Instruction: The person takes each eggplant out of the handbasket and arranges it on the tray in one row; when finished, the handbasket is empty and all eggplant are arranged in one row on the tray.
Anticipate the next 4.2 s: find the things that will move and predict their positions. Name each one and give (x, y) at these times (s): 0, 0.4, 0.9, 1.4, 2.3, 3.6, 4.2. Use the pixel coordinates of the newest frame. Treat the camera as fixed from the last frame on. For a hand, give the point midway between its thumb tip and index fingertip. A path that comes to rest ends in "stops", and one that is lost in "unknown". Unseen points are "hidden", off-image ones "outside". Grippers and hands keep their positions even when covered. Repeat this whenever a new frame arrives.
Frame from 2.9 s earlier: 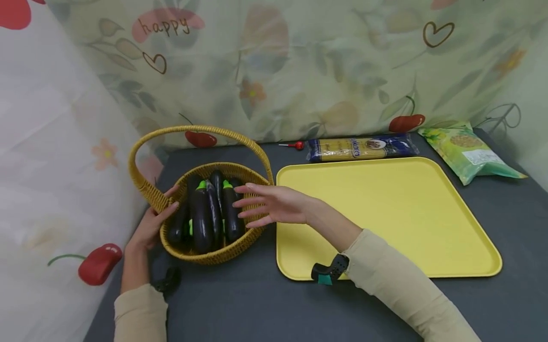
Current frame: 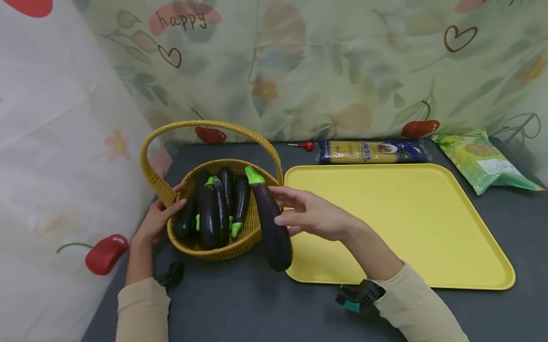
dark purple eggplant with green stem: (271, 221) (303, 192) (308, 190) (299, 208) (293, 214) stops
right hand: (270, 201) (303, 175) (310, 177) (299, 192) (295, 198) (274, 203) (232, 200)

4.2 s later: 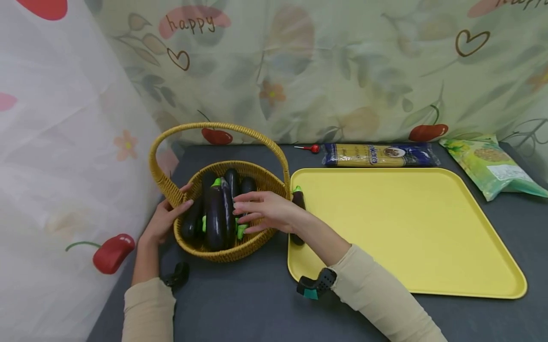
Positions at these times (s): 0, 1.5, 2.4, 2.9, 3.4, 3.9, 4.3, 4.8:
plump purple eggplant with green stem: (215, 215) (208, 212) (237, 212) (272, 227) (310, 210) (315, 200) (318, 202) (317, 210)
right hand: (238, 202) (212, 208) (244, 205) (274, 220) (310, 206) (316, 195) (318, 197) (318, 203)

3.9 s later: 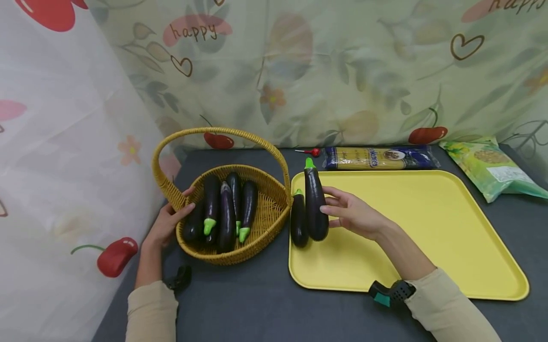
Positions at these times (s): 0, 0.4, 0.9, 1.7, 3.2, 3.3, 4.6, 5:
plump purple eggplant with green stem: (315, 201) (319, 203) (318, 211) (318, 216) (310, 207) stops
right hand: (316, 197) (319, 199) (319, 205) (318, 206) (282, 200) (275, 201) (257, 186) (253, 186)

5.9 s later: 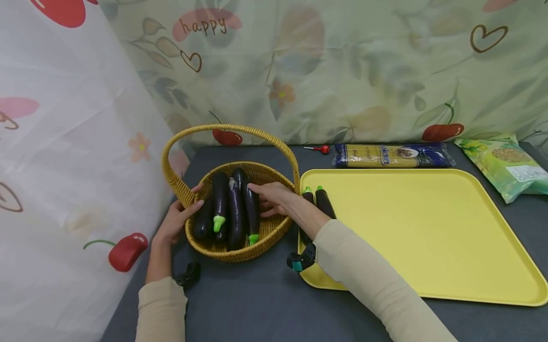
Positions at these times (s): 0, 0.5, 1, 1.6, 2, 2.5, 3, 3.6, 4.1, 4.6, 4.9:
long purple eggplant with green stem: (252, 209) (251, 196) (242, 201) (267, 228) (305, 241) (349, 223) (346, 211) (341, 212) stops
right hand: (252, 187) (252, 169) (243, 168) (260, 193) (294, 205) (339, 194) (342, 186) (336, 186) (339, 185) (345, 175) (338, 177)

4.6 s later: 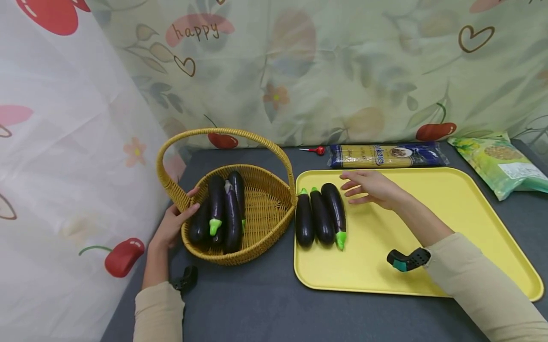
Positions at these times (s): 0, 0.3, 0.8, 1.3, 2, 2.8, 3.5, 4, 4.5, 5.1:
purple eggplant with grayish stem: (233, 217) (233, 217) (233, 217) (233, 217) (233, 217) (233, 217) (230, 216) (224, 216) (225, 215) (233, 203)
right hand: (340, 176) (332, 177) (296, 198) (259, 202) (245, 194) (237, 199) (234, 200) (232, 204) (231, 202) (237, 182)

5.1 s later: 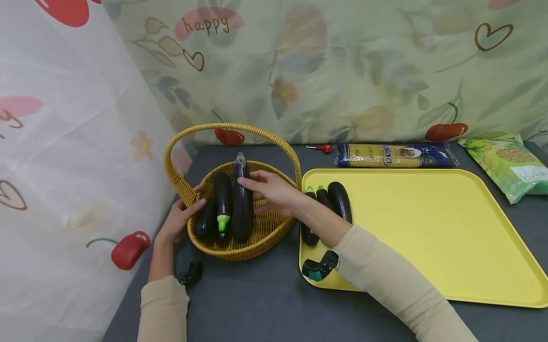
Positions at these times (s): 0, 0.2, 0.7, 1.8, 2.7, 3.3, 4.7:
purple eggplant with grayish stem: (242, 199) (248, 202) (267, 224) (347, 234) (362, 211) stops
right hand: (244, 179) (248, 180) (261, 197) (335, 211) (353, 192) (355, 191) (305, 199)

